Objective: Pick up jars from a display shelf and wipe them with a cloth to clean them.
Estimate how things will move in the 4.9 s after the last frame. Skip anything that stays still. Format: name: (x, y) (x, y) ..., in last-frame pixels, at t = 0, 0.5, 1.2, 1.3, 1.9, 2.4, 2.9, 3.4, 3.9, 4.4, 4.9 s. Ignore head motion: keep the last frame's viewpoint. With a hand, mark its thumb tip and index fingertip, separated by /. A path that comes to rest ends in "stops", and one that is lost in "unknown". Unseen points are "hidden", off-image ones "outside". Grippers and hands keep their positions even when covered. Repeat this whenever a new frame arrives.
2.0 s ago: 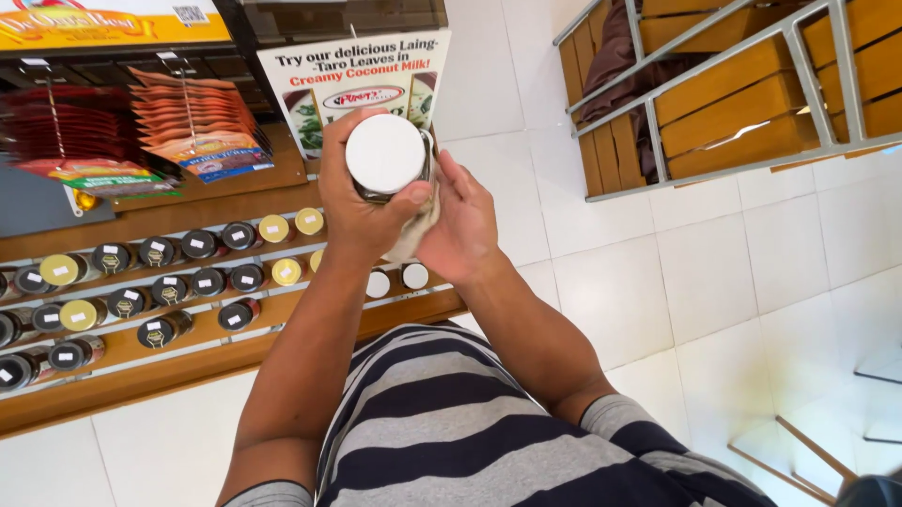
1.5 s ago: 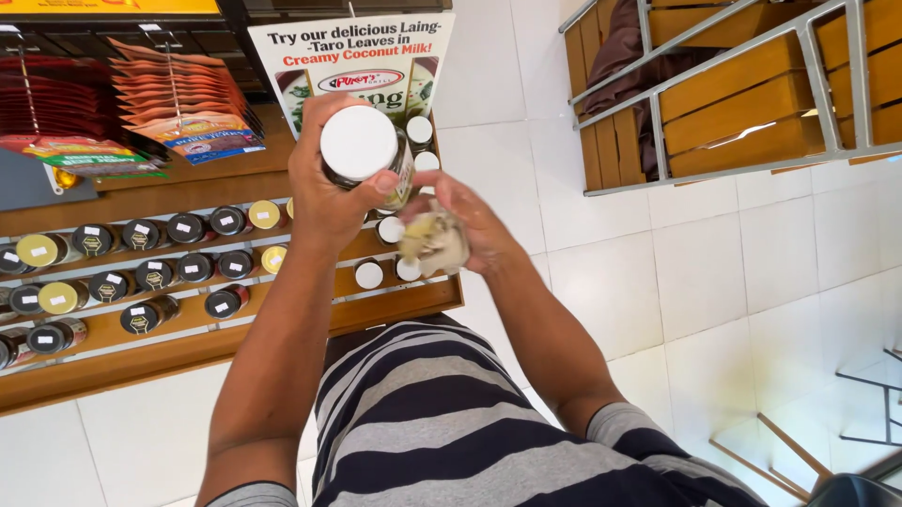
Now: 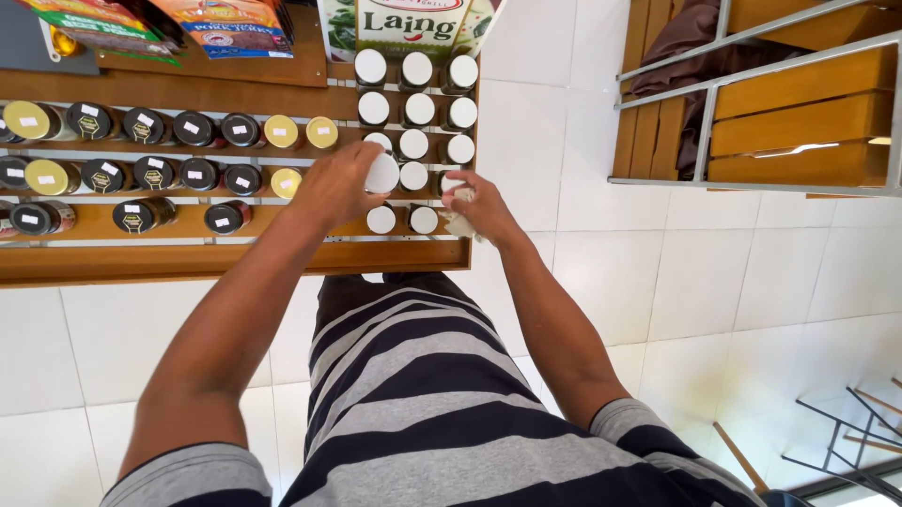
beige cleaning cloth: (459, 214) (448, 229) (439, 217) (439, 215) (432, 216) (433, 212) (434, 213) (434, 214) (433, 218) (442, 226) (453, 225)
left hand: (385, 194)/(381, 151) (381, 199)/(378, 165) (379, 189)/(371, 163) (379, 189)/(372, 160) (386, 189)/(377, 160) (394, 191)/(377, 159) (392, 190)/(375, 165) (394, 190)/(375, 168) (399, 187)/(370, 166) (381, 112)/(377, 78) (380, 98)/(371, 73)
right hand: (445, 201)/(447, 178) (440, 213)/(438, 202) (434, 197)/(435, 191) (432, 197)/(433, 191) (425, 197)/(426, 191) (427, 194)/(427, 187) (428, 197)/(428, 189) (429, 200)/(428, 193) (428, 205)/(428, 197) (436, 211)/(437, 205) (458, 211)/(456, 204)

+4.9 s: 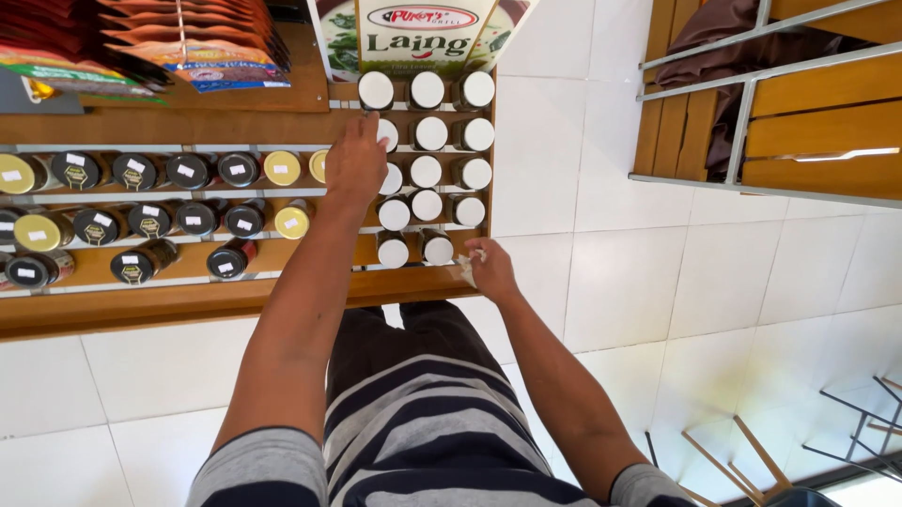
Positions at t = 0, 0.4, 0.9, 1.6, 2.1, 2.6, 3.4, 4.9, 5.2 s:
left hand: (386, 143)/(375, 117) (387, 248)/(373, 235) (399, 236)/(375, 215) (387, 238)/(379, 205) (394, 237)/(375, 206) (395, 236)/(379, 205) (401, 222)/(372, 201) (400, 195)/(374, 173) (403, 198)/(371, 173)
right hand: (473, 252)/(470, 243) (474, 264)/(472, 257) (433, 230)/(429, 202) (431, 226)/(417, 192) (425, 232)/(424, 192) (425, 232)/(422, 194) (422, 237)/(425, 193) (415, 187)/(443, 173) (421, 191)/(452, 182)

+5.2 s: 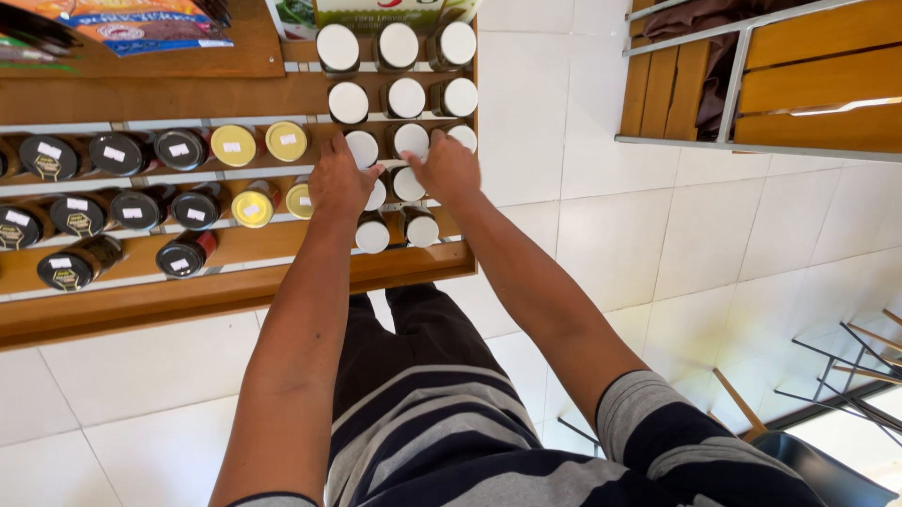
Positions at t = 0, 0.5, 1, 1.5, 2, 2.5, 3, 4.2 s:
white-lidded glass jar of Laing: (407, 184) (412, 188) (415, 193) (442, 241) (460, 366) (439, 285) (471, 124) (494, 234)
beige cleaning cloth: hidden hidden hidden hidden (507, 352) (626, 300) (468, 390) (807, 248)
left hand: (381, 170)/(342, 143) (354, 223)/(348, 208) (355, 249)/(348, 237) (402, 233)/(395, 212) (435, 377)/(450, 294) (383, 251)/(458, 237) (413, 135)/(502, 117) (387, 155)/(506, 97)
right hand: (402, 162)/(437, 151) (404, 212)/(423, 170) (409, 215)/(428, 179) (443, 260)/(462, 219) (479, 417)/(480, 325) (637, 306)/(634, 251) (464, 415)/(531, 365) (884, 288)/(895, 174)

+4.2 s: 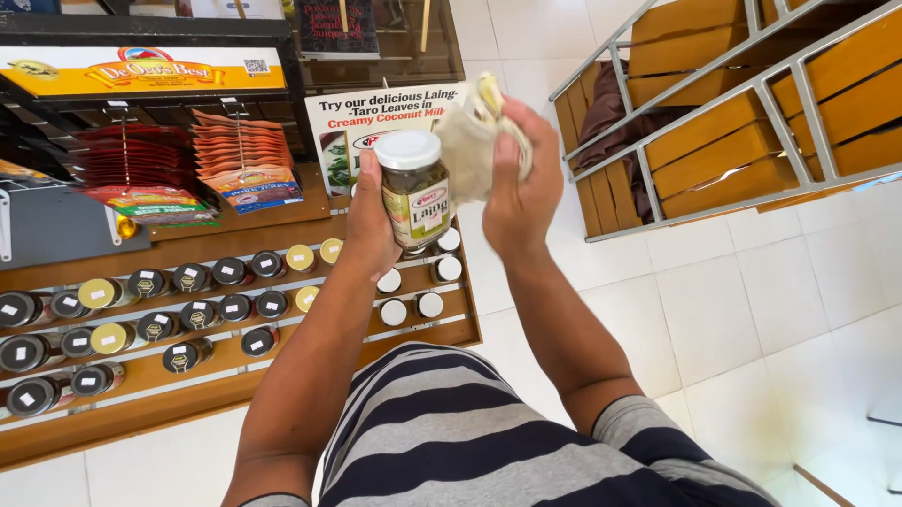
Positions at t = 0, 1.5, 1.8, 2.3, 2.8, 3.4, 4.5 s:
white-lidded glass jar of Laing: (414, 190) (423, 190) (432, 193) (446, 198) (398, 195) (396, 188) (432, 198)
beige cleaning cloth: (476, 138) (470, 179) (470, 182) (470, 188) (469, 194) (441, 232) hidden
left hand: (365, 159)/(411, 145) (424, 201)/(403, 158) (438, 216)/(408, 159) (475, 226)/(416, 159) (443, 213)/(390, 170) (441, 207)/(373, 150) (467, 234)/(406, 158)
right hand: (494, 139)/(488, 115) (497, 167)/(480, 143) (466, 178)/(443, 160) (481, 190)/(464, 173) (499, 227)/(505, 195) (452, 193)/(419, 175) (449, 187)/(424, 174)

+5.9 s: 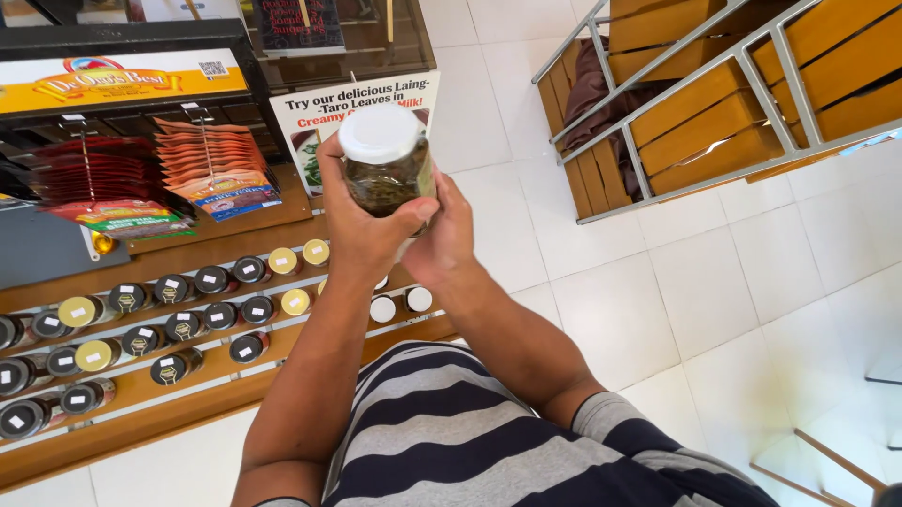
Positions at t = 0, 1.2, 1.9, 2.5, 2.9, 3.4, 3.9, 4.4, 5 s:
white-lidded glass jar of Laing: (386, 161) (380, 172) (385, 180) (407, 250) (404, 248) stops
beige cleaning cloth: hidden hidden (430, 204) (460, 277) (451, 274) (445, 273) (444, 277) stops
left hand: (426, 205)/(363, 133) (405, 196)/(354, 135) (411, 194)/(366, 154) (412, 264)/(405, 232) (407, 265)/(402, 234) (405, 268)/(399, 236) (404, 268)/(401, 240) (398, 267)/(398, 241) (406, 263)/(395, 234)
right hand: (435, 167)/(402, 148) (436, 160)/(395, 151) (464, 165)/(447, 174) (466, 251)/(464, 260) (458, 253)/(458, 259) (449, 253)/(448, 259) (448, 256)/(447, 263) (449, 260)/(448, 266) (448, 265)/(448, 272)

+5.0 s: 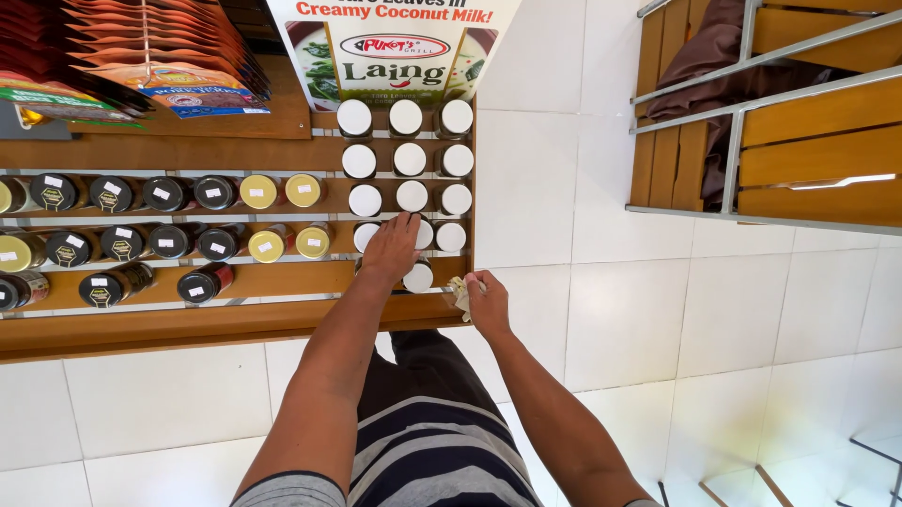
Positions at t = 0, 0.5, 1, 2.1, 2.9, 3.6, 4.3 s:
beige cleaning cloth: (459, 296) (457, 296) (457, 296) (456, 294) (467, 270) (485, 245) hidden
right hand: (469, 276)/(465, 282) (467, 276)/(464, 281) (466, 274)/(464, 278) (458, 274)/(463, 278) (462, 270)/(470, 263) (436, 261)/(455, 225) (434, 264)/(461, 227)

